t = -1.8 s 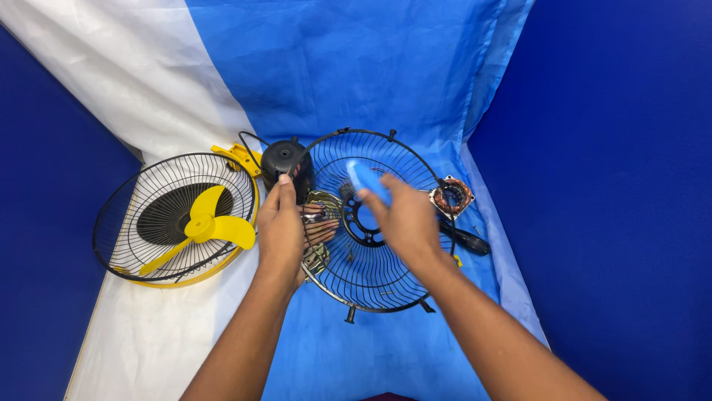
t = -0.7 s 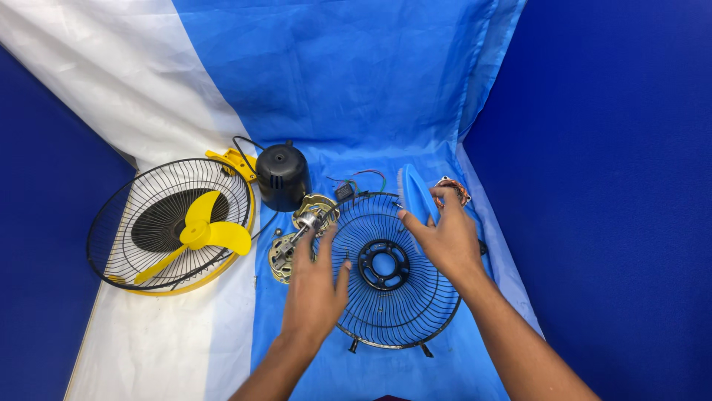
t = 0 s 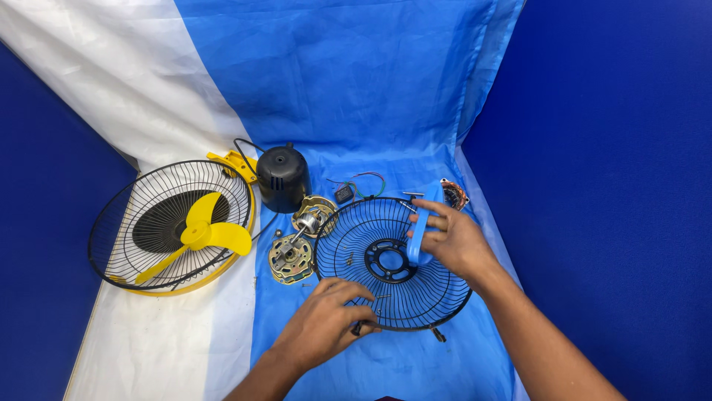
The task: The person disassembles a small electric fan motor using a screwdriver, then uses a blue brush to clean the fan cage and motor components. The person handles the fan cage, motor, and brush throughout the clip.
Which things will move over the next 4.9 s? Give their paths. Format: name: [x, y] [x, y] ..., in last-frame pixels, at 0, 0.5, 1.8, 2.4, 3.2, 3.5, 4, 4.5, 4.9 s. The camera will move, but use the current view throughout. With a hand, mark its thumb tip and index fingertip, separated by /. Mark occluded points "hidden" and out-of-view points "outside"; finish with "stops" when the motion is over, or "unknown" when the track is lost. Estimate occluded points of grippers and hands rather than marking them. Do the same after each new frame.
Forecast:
black wire fan cage: [392, 263] [400, 232] [360, 267] [373, 216] [379, 234] [385, 227] [387, 231] [389, 228] [366, 231]
blue scrub brush: [424, 225] [447, 156] [456, 207] [418, 173] [405, 145] [450, 139] [464, 160] [446, 134] [424, 150]
left hand: [371, 337]/[370, 325] [368, 241]/[356, 235] [294, 207]/[298, 221] [346, 158]/[347, 149] [380, 185]/[363, 149] [377, 204]/[363, 165] [374, 216]/[359, 174] [374, 218]/[356, 177] [350, 216]/[328, 133]
right hand: [416, 242]/[412, 201] [438, 171]/[436, 142] [453, 191]/[465, 196] [399, 146]/[427, 128] [401, 163]/[419, 102] [437, 142]/[457, 107] [450, 146]/[470, 118] [432, 141]/[462, 92] [411, 151]/[419, 98]

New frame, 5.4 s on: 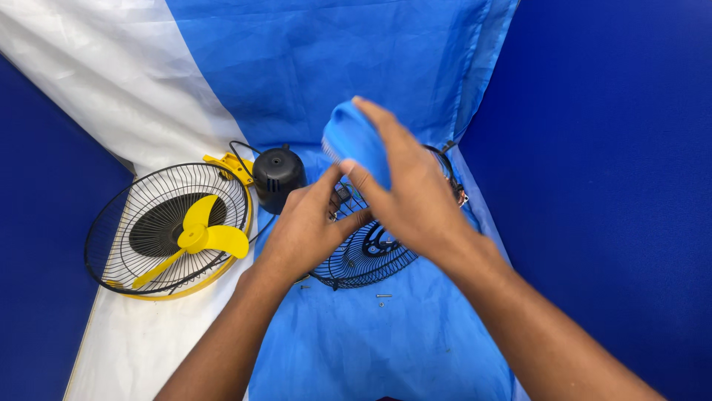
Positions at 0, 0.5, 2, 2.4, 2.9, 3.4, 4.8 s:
blue scrub brush: [356, 145] [395, 151] [404, 182] [420, 202] [445, 193] [418, 157] [403, 153]
left hand: [374, 216]/[350, 161] [370, 231]/[350, 166] [311, 205]/[321, 206] [309, 203]/[321, 206] [305, 211]/[313, 205] [355, 220]/[327, 163] [385, 218]/[360, 172]
right hand: [344, 162]/[361, 94] [388, 166]/[409, 117] [391, 181]/[425, 153] [408, 190]/[442, 169] [433, 175]/[438, 145] [403, 169]/[407, 113] [382, 173]/[400, 121]

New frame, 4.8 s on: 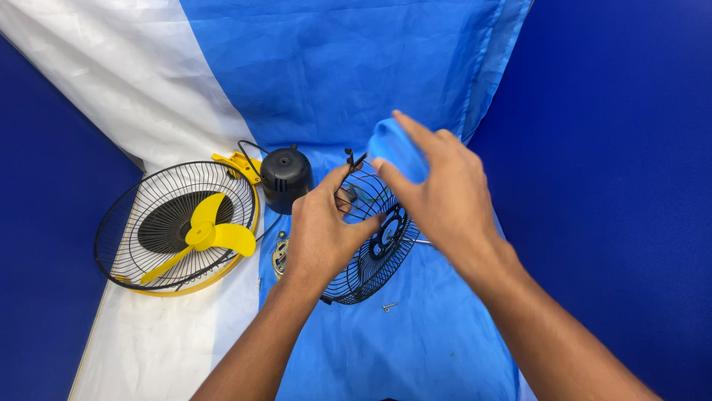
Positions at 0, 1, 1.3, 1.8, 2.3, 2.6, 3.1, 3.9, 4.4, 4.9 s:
black wire fan cage: [373, 236] [362, 228] [336, 229] [344, 249] [351, 215] [365, 231] [363, 222] [342, 228] [353, 248] [356, 250]
blue scrub brush: [398, 153] [425, 193] [380, 203] [369, 228] [377, 189] [407, 158] [408, 152] [372, 182] [384, 189] [396, 183]
left hand: [382, 218]/[356, 172] [370, 203]/[330, 160] [332, 192]/[328, 177] [327, 172]/[335, 180] [325, 162]/[350, 162] [337, 155]/[364, 158] [323, 146]/[352, 152] [311, 164]/[324, 157] [296, 191]/[314, 189] [304, 194]/[317, 189]
right hand: [377, 173]/[395, 120] [413, 172]/[435, 150] [371, 200]/[401, 148] [353, 224]/[386, 178] [355, 205]/[401, 140] [389, 178]/[423, 115] [396, 175]/[415, 115] [357, 191]/[395, 153] [370, 196]/[404, 166] [379, 188]/[406, 162]

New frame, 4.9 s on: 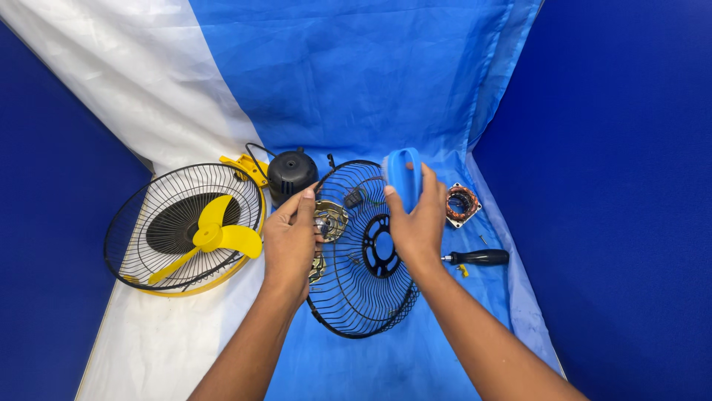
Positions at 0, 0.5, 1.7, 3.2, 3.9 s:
black wire fan cage: [363, 248] [369, 253] [368, 220] [364, 241] [360, 224]
blue scrub brush: [403, 182] [406, 167] [433, 160] [364, 174] [428, 162]
left hand: [311, 193]/[324, 187] [319, 194]/[332, 187] [353, 195]/[313, 152] [341, 177]/[339, 170] [320, 186]/[321, 177]
right hand: [385, 187]/[413, 161] [392, 174]/[420, 144] [422, 161]/[433, 128] [361, 203]/[370, 159] [405, 161]/[426, 133]

